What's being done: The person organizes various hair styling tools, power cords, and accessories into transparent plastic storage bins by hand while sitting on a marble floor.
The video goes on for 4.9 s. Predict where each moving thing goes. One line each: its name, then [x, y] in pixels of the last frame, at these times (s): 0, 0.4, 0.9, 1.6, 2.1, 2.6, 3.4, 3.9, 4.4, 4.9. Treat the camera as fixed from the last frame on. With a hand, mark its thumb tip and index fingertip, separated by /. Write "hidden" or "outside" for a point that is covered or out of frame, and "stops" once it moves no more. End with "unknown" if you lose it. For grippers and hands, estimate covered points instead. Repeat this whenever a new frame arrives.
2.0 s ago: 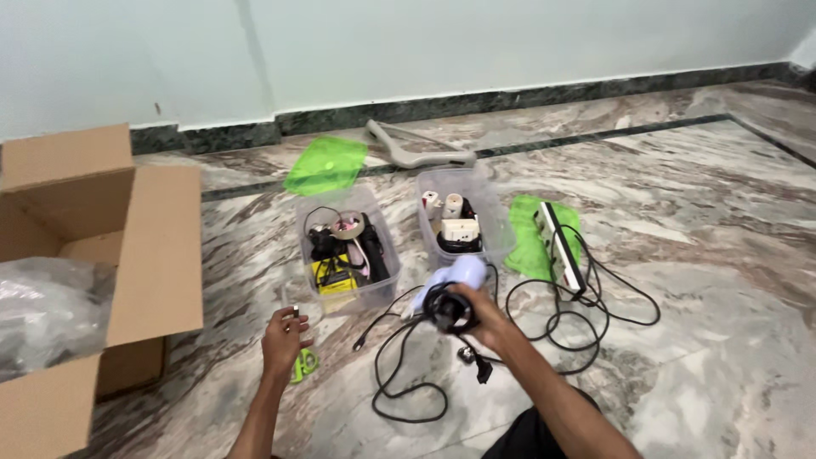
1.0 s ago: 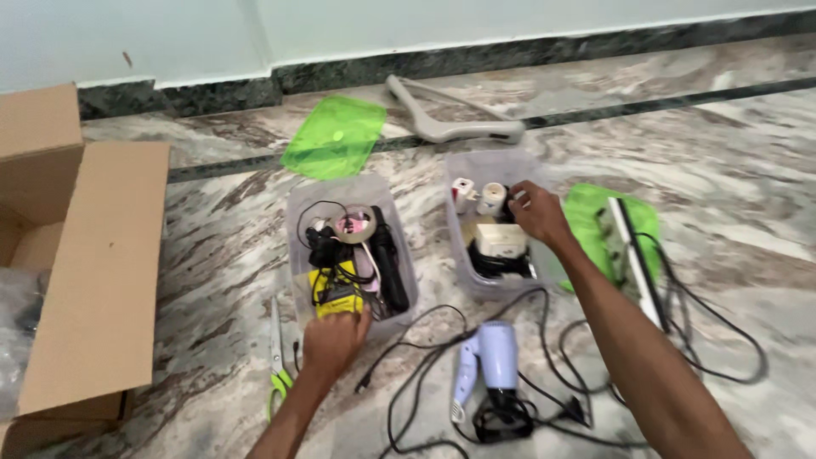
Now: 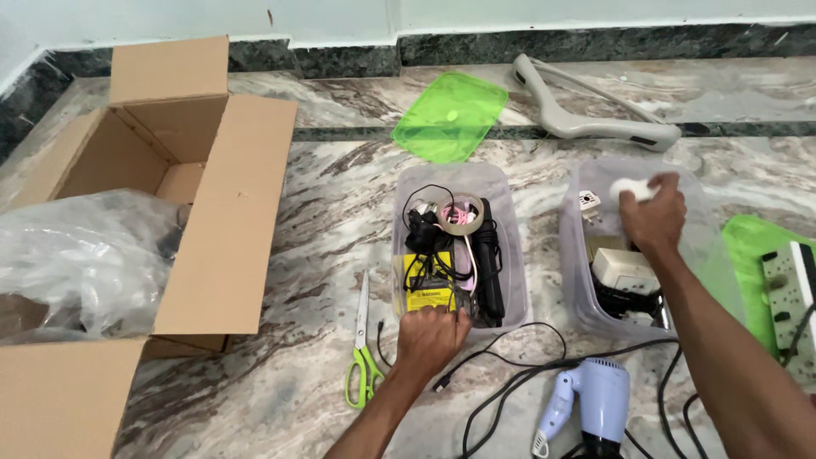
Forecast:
white cylindrical bulb-holder adapter: [632, 191] [440, 278] [430, 290] [417, 307] stops
white and red travel plug adapter: [588, 203] [588, 203] [588, 203] [581, 201] [601, 185] [442, 274] [457, 312] stops
cream socket box wrapped in black cord: [625, 280] [625, 280] [625, 280] [625, 280] [625, 280] [625, 280] [625, 280] [609, 283] [642, 285] [653, 292]
black neck brush with tan bristles: [604, 244] [604, 244] [604, 244] [604, 244] [604, 244] [604, 244] [604, 244] [604, 244] [604, 244] [609, 270]
left hand: [466, 311]/[448, 330] [387, 270]/[373, 253] [394, 269]/[386, 253] [398, 271]/[387, 246] [399, 271]/[387, 243] [400, 268]/[389, 242] [392, 272]/[382, 246] stops
right hand: [624, 193]/[655, 180] [439, 282]/[439, 253] [416, 283]/[416, 260] [577, 213]/[575, 185] [586, 193]/[622, 169] [449, 288]/[438, 249] [463, 290]/[451, 268] [598, 296]/[611, 254] [624, 280]/[649, 246] [603, 284]/[595, 231]

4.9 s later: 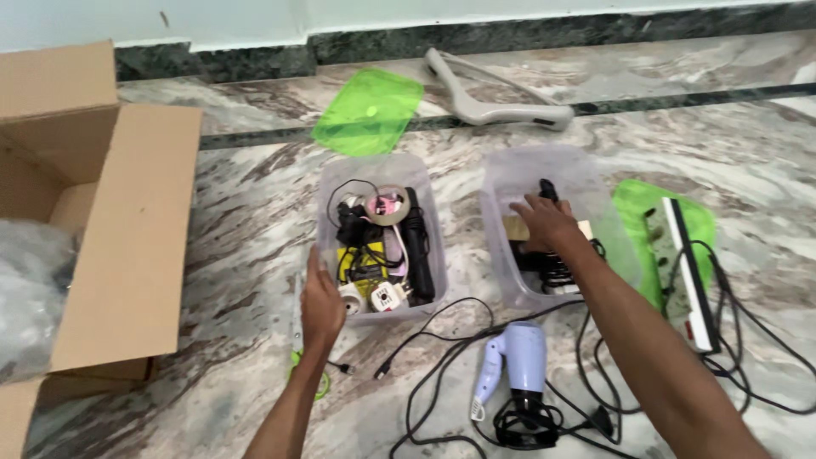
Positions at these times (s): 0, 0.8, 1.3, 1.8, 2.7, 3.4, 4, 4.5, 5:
black neck brush with tan bristles: [523, 238] [390, 207] [358, 256] [365, 254] stops
green-handled scissors: [300, 351] [300, 351] [300, 351] [300, 351] [316, 361] [373, 333] [408, 235] [404, 248] [404, 248]
short black USB cable: [337, 365] [337, 365] [337, 365] [337, 365] [337, 365] [337, 365] [321, 341] [291, 281] [341, 220]
left hand: [323, 271]/[313, 247] [325, 267]/[313, 241] [324, 264]/[312, 240] [387, 305]/[366, 269] [334, 368]/[320, 372] [341, 344]/[366, 346] [332, 365]/[329, 355] [292, 287]/[295, 289] [347, 225]/[341, 226]
right hand: [525, 253]/[514, 205] [406, 251]/[395, 190] [357, 276]/[348, 233] [522, 293]/[520, 266] [526, 335]/[522, 310] [367, 360]/[371, 338] [409, 238]/[419, 219] [391, 280]/[395, 266] [384, 300]/[386, 265]

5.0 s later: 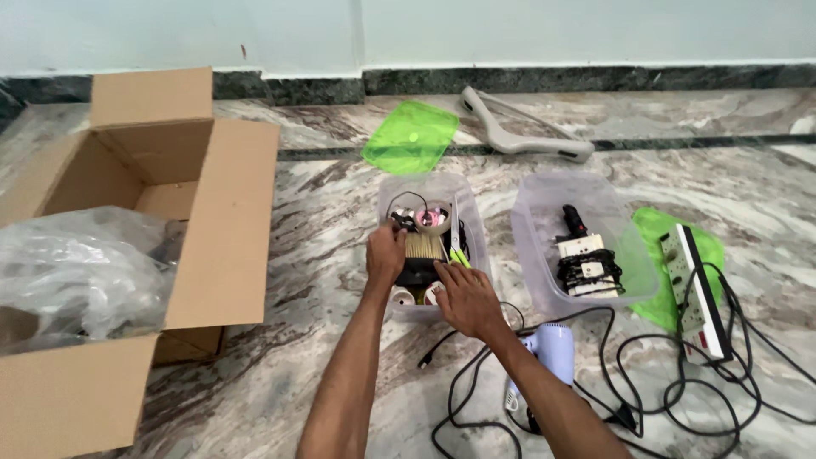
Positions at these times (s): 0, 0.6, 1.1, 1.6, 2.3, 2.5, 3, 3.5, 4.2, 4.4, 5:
lavender hair dryer with black cord: [552, 357] [552, 357] [539, 352] [599, 305] [525, 337] [540, 348] stops
translucent green bin lid: [412, 136] [412, 136] [412, 136] [412, 136] [412, 136] [412, 136] [412, 136] [412, 136] [412, 136] [420, 134] [413, 156]
left hand: [405, 230]/[398, 231] [448, 283]/[427, 257] [460, 305]/[431, 271] [455, 311]/[433, 288] [450, 312]/[427, 285] [452, 309]/[428, 282] [452, 300]/[428, 276] [419, 237]/[412, 227] [435, 168]/[440, 167] [428, 179]/[433, 181] [410, 185]/[411, 187]
right hand: [438, 293]/[440, 264] [549, 287]/[545, 278] [534, 374]/[563, 321] [591, 326]/[631, 294] [524, 347]/[545, 306] [502, 329]/[516, 285] [474, 320]/[479, 284] [443, 261]/[452, 267] [442, 256]/[435, 242] [446, 258]/[438, 241] [445, 266]/[438, 246]

